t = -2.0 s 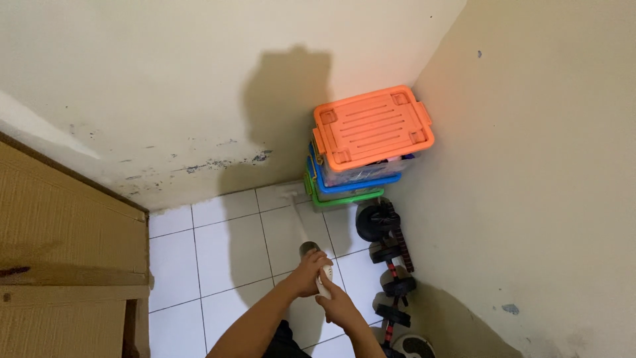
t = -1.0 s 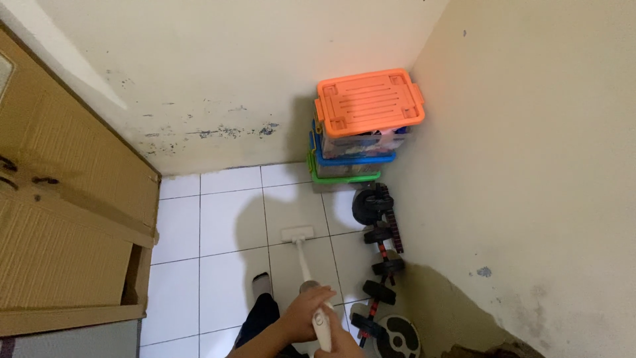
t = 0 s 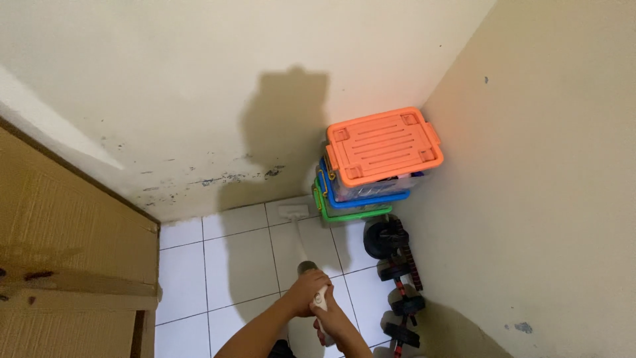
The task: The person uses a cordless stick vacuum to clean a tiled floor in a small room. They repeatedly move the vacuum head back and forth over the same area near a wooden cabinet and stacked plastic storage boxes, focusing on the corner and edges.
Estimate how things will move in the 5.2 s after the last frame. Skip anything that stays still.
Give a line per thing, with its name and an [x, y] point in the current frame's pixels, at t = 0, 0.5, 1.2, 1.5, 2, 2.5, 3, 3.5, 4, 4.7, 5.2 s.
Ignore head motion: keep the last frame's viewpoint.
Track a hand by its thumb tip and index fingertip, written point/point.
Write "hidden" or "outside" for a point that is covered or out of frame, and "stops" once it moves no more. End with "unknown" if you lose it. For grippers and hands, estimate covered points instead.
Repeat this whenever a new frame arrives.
white cordless stick vacuum: [307, 266] [322, 321] outside [309, 327] [290, 275] [307, 341] outside [289, 302] [274, 278] outside outside
left hand: [327, 302]/[329, 292] outside/[351, 344] outside outside/[338, 354] [313, 312]/[316, 302] outside outside [318, 341]/[320, 330] [293, 317]/[299, 305] outside outside
right hand: [313, 302]/[335, 283] outside outside outside [295, 312]/[305, 318] outside outside [300, 351]/[310, 347] [277, 323]/[287, 320] outside outside

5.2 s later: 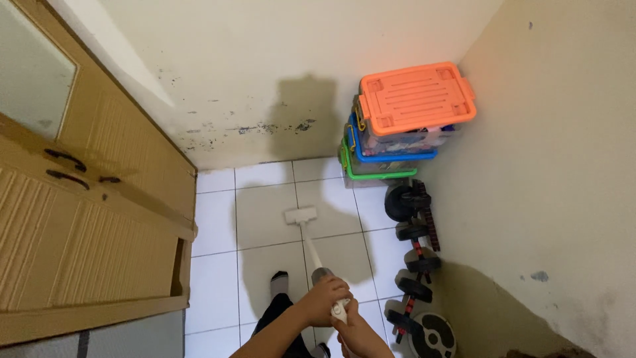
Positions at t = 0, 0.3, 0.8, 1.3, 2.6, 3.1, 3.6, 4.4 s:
white cordless stick vacuum: [321, 273] [302, 229] [286, 199] [303, 248] [276, 208] [276, 213] [285, 291] [263, 231]
left hand: [343, 317]/[352, 300] [320, 270]/[327, 254] [299, 238]/[308, 225] [326, 287]/[332, 274] [289, 247]/[301, 234] [288, 255]/[300, 240] [312, 334]/[317, 317] [283, 271]/[290, 255]
right hand: [332, 315]/[340, 307] [309, 267]/[316, 259] [287, 231]/[296, 232] [313, 281]/[321, 288] [280, 241]/[289, 243] [277, 247]/[286, 251] outside/[302, 342] [264, 271]/[275, 269]

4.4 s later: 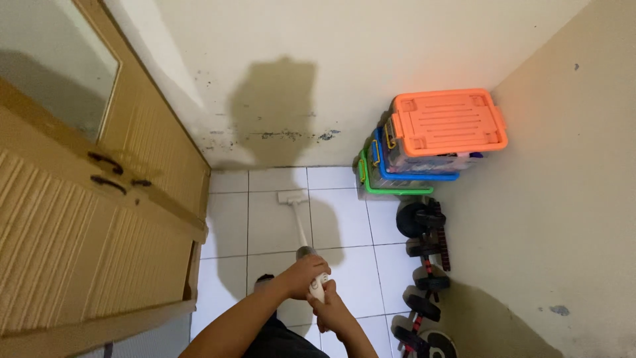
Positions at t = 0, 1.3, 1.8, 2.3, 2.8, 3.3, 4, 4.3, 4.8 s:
white cordless stick vacuum: [305, 251] [308, 316] [305, 288] [276, 210] [275, 239] [286, 335] [261, 274] [248, 227] [246, 251]
left hand: [322, 293]/[330, 277] outside/[338, 350] [324, 334]/[331, 316] [290, 247]/[298, 237] [290, 279]/[296, 269] outside [280, 315]/[287, 302] [270, 261]/[275, 251] [256, 296]/[268, 283]
right hand: [309, 294]/[319, 293] outside [313, 334]/[322, 335] [278, 244]/[285, 247] [272, 275]/[281, 279] outside [256, 327]/[268, 321] [241, 280]/[257, 266] [236, 304]/[251, 297]

